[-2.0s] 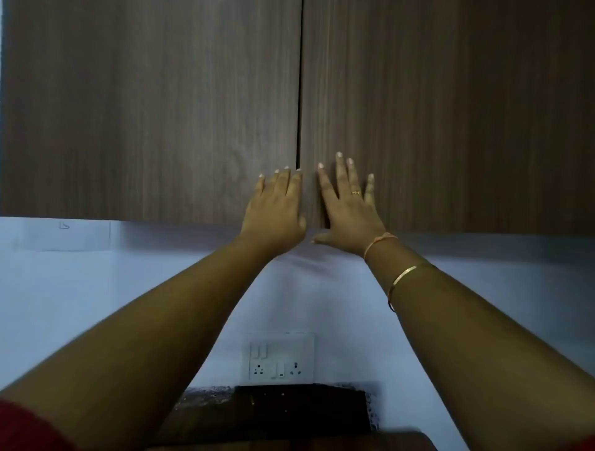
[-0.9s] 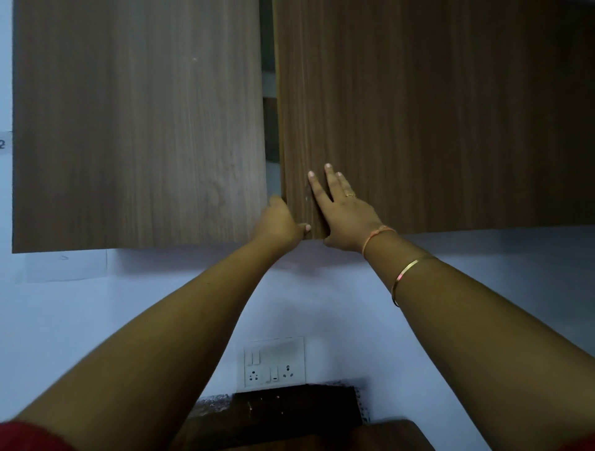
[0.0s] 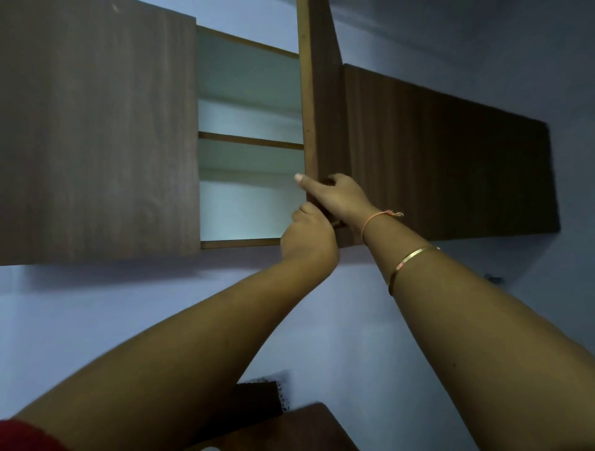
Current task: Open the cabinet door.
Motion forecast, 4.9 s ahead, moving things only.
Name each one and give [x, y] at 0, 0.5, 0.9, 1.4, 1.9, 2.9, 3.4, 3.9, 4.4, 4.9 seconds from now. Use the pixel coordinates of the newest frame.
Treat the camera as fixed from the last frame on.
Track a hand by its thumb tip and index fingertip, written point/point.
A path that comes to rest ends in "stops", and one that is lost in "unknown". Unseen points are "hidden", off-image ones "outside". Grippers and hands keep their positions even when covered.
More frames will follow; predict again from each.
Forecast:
right wooden cabinet door: [325, 116] [410, 105] [454, 115] [472, 123] [475, 118] [209, 133] stops
left wooden cabinet door: [93, 130] [93, 130] [93, 130] [93, 130] [93, 130] [93, 130] [93, 130] [93, 130] [108, 184] [84, 165]
left hand: [319, 232]/[304, 210] [427, 238]/[403, 203] [499, 250]/[488, 219] [528, 267]/[524, 218] [508, 256]/[504, 216] [236, 230]/[226, 177] [184, 245]/[170, 188] [183, 258]/[167, 208] [175, 253]/[167, 210] [167, 247]/[159, 205]
right hand: [297, 172]/[320, 179] [396, 185]/[401, 183] [479, 185]/[493, 158] [514, 196]/[506, 159] [497, 202]/[498, 164] [258, 203]/[262, 188] [198, 215]/[202, 201] [184, 203]/[202, 196] [180, 200]/[191, 202] [174, 194]/[184, 202]

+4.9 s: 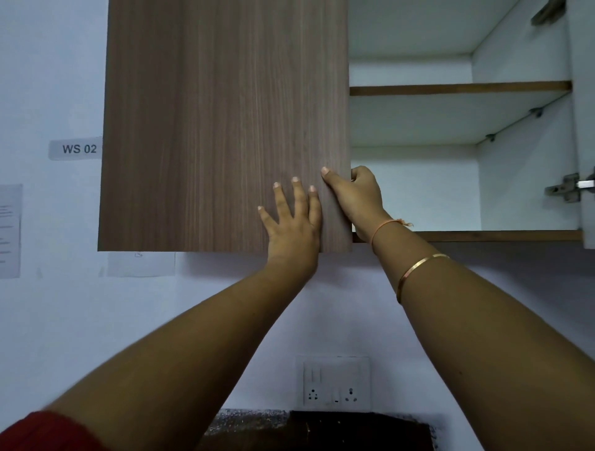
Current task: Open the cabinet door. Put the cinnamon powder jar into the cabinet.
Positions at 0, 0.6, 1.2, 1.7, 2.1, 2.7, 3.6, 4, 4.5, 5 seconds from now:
left wooden cabinet door: [227, 107] [182, 53] outside outside outside outside stops
silver-lidded glass jar labelled Cinnamon: hidden hidden hidden hidden hidden hidden outside outside outside [239, 426]
left hand: [313, 238]/[306, 181] [257, 244]/[223, 144] outside outside outside outside outside outside outside [224, 409]/[261, 422]
right hand: [324, 166]/[335, 177] [234, 113]/[244, 129] outside unknown

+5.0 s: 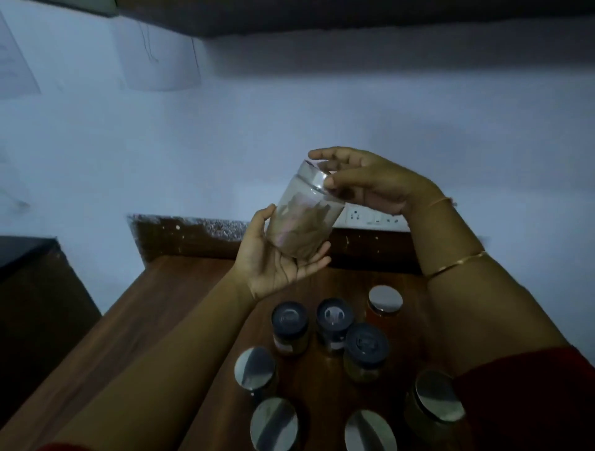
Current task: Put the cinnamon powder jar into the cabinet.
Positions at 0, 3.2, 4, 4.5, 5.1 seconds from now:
silver-lidded glass jar labelled Cinnamon: [305, 212] outside outside outside outside
left hand: [281, 207]/[318, 222] outside outside/[178, 6] outside/[177, 6] [179, 6]/outside
right hand: [323, 185]/[307, 163] outside outside unknown

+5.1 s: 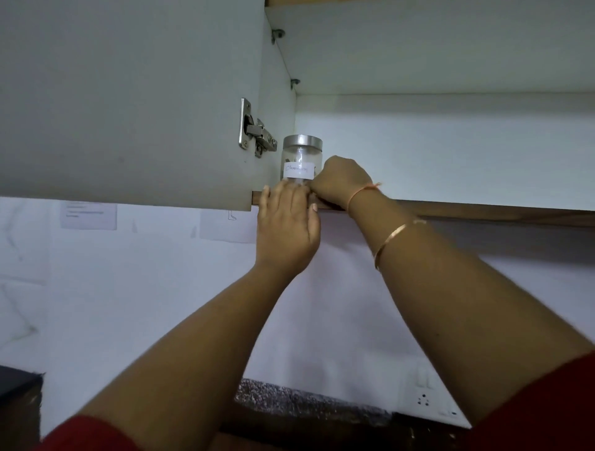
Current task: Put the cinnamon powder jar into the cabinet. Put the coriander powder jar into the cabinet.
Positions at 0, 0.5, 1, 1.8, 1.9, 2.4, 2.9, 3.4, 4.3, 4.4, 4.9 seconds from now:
grey-lidded coriander powder jar: hidden hidden outside outside outside [393, 378] [435, 297] [469, 255] [442, 185] [445, 167] [405, 155]
left hand: [308, 207]/[305, 195] [305, 407]/[292, 367] outside outside outside [352, 350]/[366, 346] [468, 355]/[400, 264] [552, 339]/[444, 225] [474, 235]/[402, 171] [482, 215]/[404, 154] [369, 195]/[364, 198]
right hand: [314, 179]/[322, 184] [331, 398]/[334, 383] outside outside outside/[376, 428] [392, 331]/[422, 307] [439, 245]/[439, 230] [493, 197]/[418, 209] [456, 185]/[442, 162] [445, 171]/[443, 148] [391, 154]/[418, 140]

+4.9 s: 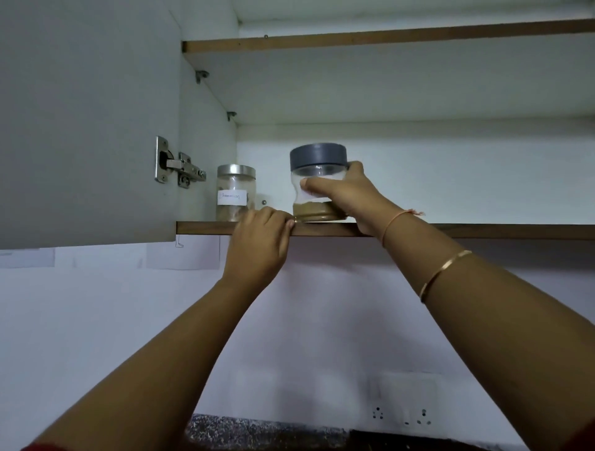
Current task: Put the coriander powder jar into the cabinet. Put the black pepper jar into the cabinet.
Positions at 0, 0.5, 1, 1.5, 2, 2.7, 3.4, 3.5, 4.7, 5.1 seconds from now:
grey-lidded coriander powder jar: [319, 182] [293, 195] stops
silver-lidded black pepper jar: outside outside outside outside outside outside [320, 439] [331, 420] [431, 343] [442, 346]
left hand: [287, 221]/[286, 223] [283, 223]/[279, 229] [283, 223]/[282, 230] [280, 288]/[270, 250] outside outside [287, 399]/[326, 426] [295, 385]/[347, 416] [465, 398]/[377, 322] [477, 399]/[390, 313]
right hand: [302, 183]/[330, 168] [281, 199]/[293, 193] [284, 215]/[291, 208] [302, 256]/[300, 242] outside outside [344, 405]/[344, 346] [356, 378]/[351, 325] [448, 283]/[386, 272] [463, 283]/[400, 270]

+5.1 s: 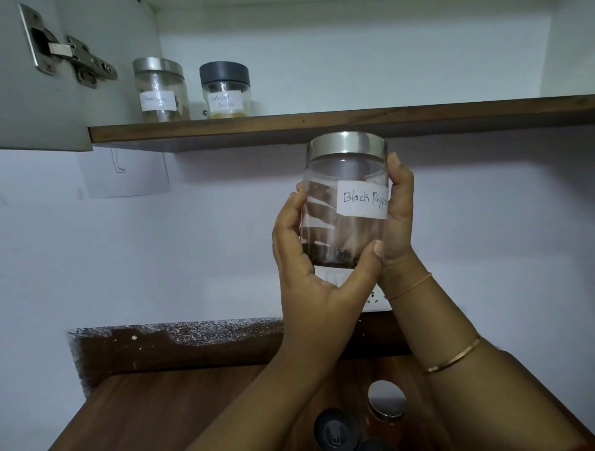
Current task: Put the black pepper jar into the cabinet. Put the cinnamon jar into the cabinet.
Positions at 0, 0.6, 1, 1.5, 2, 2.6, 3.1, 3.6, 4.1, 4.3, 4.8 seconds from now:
silver-lidded black pepper jar: [344, 200] [337, 201] [331, 196] [288, 55] [286, 67] [286, 89] [275, 85] [275, 85] hidden hidden hidden
left hand: [377, 245]/[309, 187] [359, 243]/[303, 190] [345, 242]/[296, 190] [295, 96]/[250, 66] [248, 120]/[250, 125] [250, 121]/[249, 123] [253, 130]/[254, 121] [252, 300]/[258, 285] outside outside outside
right hand: [382, 155]/[327, 151] [371, 154]/[317, 157] [360, 146]/[310, 152] [278, 53]/[292, 49] [268, 63]/[293, 58] [281, 92]/[295, 82] [301, 107]/[303, 102] [273, 233]/[279, 214] outside outside outside

